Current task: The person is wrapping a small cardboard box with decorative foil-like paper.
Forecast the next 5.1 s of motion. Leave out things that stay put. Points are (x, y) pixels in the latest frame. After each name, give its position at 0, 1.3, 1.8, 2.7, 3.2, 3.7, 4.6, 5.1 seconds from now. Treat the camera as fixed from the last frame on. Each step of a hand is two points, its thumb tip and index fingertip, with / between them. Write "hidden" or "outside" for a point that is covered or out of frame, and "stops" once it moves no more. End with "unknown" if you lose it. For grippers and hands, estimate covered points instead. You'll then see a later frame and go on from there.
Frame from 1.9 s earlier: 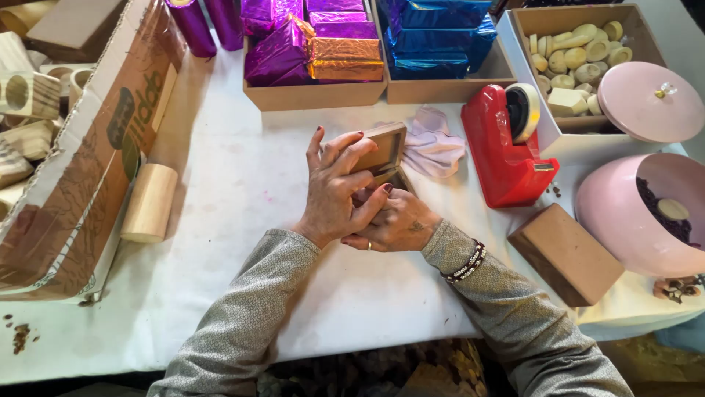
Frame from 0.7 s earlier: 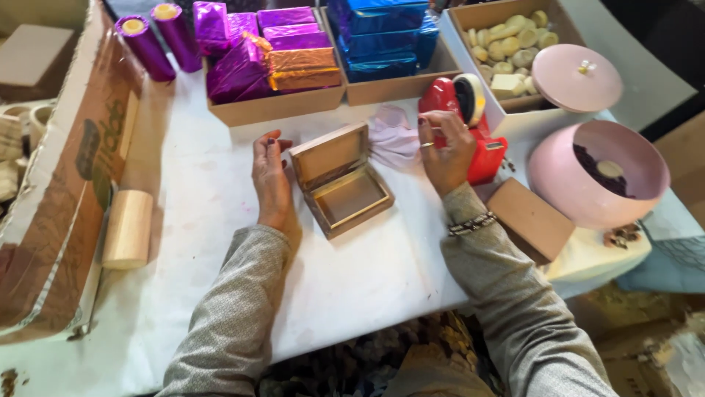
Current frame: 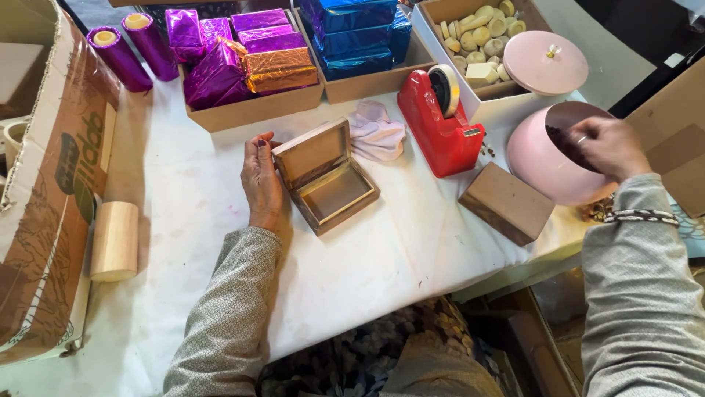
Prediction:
dark red bead necklace: hidden (515, 79) (366, 135) (344, 175) (338, 189) (335, 191) (337, 183) (337, 190)
left hand: (262, 140)/(273, 136) (263, 137)/(275, 133) (263, 137)/(274, 131) (263, 138)/(272, 130) (321, 167)/(313, 156) (313, 168)/(306, 166) stops
right hand: (572, 137)/(573, 133) (561, 28)/(562, 30) (368, 95)/(373, 91) (342, 107)/(347, 97) (326, 124)/(322, 117) (325, 144)/(324, 141) (357, 165)/(353, 160) (350, 155)/(353, 150)

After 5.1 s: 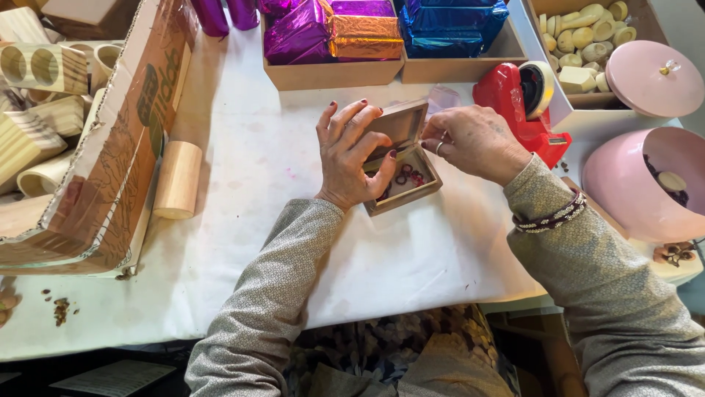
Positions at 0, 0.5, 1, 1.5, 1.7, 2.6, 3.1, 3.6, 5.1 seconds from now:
small brown hinged box: (401, 163) (393, 162) (406, 173) (419, 181) (421, 180) (400, 154) (400, 145) (402, 143) (395, 146)
left hand: (390, 154)/(384, 147) (344, 115)/(357, 113) (374, 154)/(394, 147) (394, 198)/(410, 175) (403, 216)/(412, 163) (379, 196)/(390, 135) (376, 142)/(370, 128) (385, 166)/(381, 127) (391, 164)/(385, 134)
right hand: (426, 146)/(430, 140) (440, 105)/(434, 94) (478, 113)/(420, 131) (429, 167)/(424, 162) (428, 167)/(424, 162) (407, 192)/(408, 134) (409, 175)/(419, 120) (412, 166)/(424, 125) (394, 184)/(397, 170)

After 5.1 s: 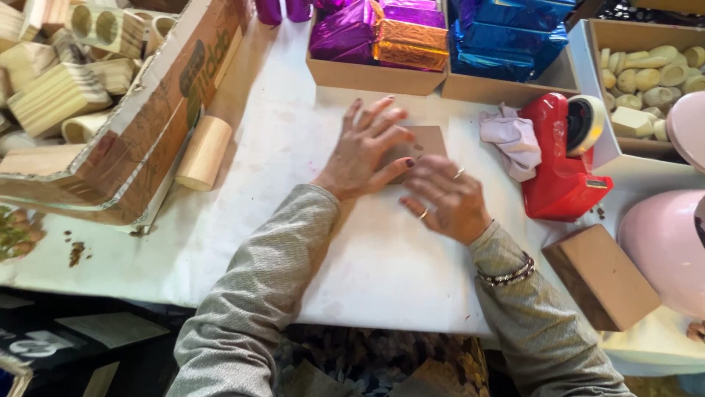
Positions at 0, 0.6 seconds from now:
small brown hinged box: (416, 152) (400, 156)
left hand: (410, 170)/(409, 138) (425, 186)/(419, 173)
right hand: (409, 190)/(415, 177) (386, 220)/(397, 208)

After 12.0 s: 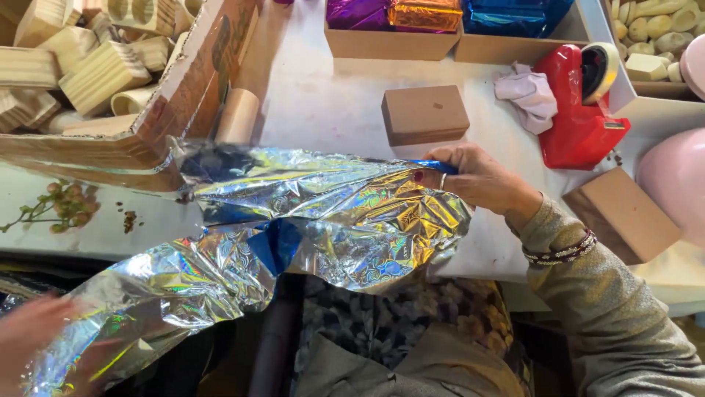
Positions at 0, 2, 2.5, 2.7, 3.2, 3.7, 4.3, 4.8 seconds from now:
small brown hinged box: (425, 115) (425, 115) (425, 115) (425, 115) (425, 115) (425, 115) (422, 96) (464, 89)
blue and silver foil sheet: (352, 210) (366, 194) (389, 169) (383, 163) (363, 134) (358, 126) (371, 142) (376, 184)
right hand: (417, 180)/(418, 187) (452, 175)/(441, 174) (473, 161)/(462, 161) (462, 154)/(450, 155) (430, 124)/(421, 125) (419, 130)/(423, 132) (429, 122)/(421, 78) (453, 117)/(479, 72)

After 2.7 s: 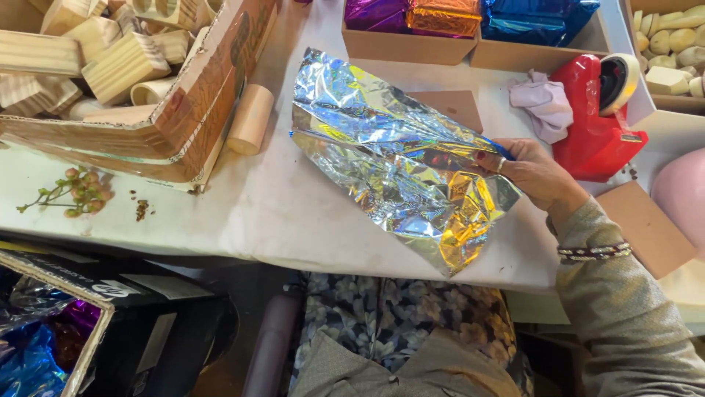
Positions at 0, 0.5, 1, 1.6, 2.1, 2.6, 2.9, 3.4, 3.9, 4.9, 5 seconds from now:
small brown hinged box: (446, 112) (446, 112) (446, 112) (443, 97) (486, 91) (505, 91) stops
blue and silver foil sheet: (399, 162) (380, 133) (376, 124) (388, 141) (391, 183) (379, 181) (372, 169) (384, 149) (373, 123) (364, 148) (368, 138)
right hand: (480, 157)/(468, 158) (449, 126)/(439, 126) (437, 131)/(441, 133) (448, 124)/(442, 79) (473, 120)/(502, 75) (442, 114)/(433, 105) (457, 101)/(443, 101) (447, 132)/(445, 106) (468, 124)/(464, 91) (449, 128)/(438, 120) (454, 116)/(445, 114)

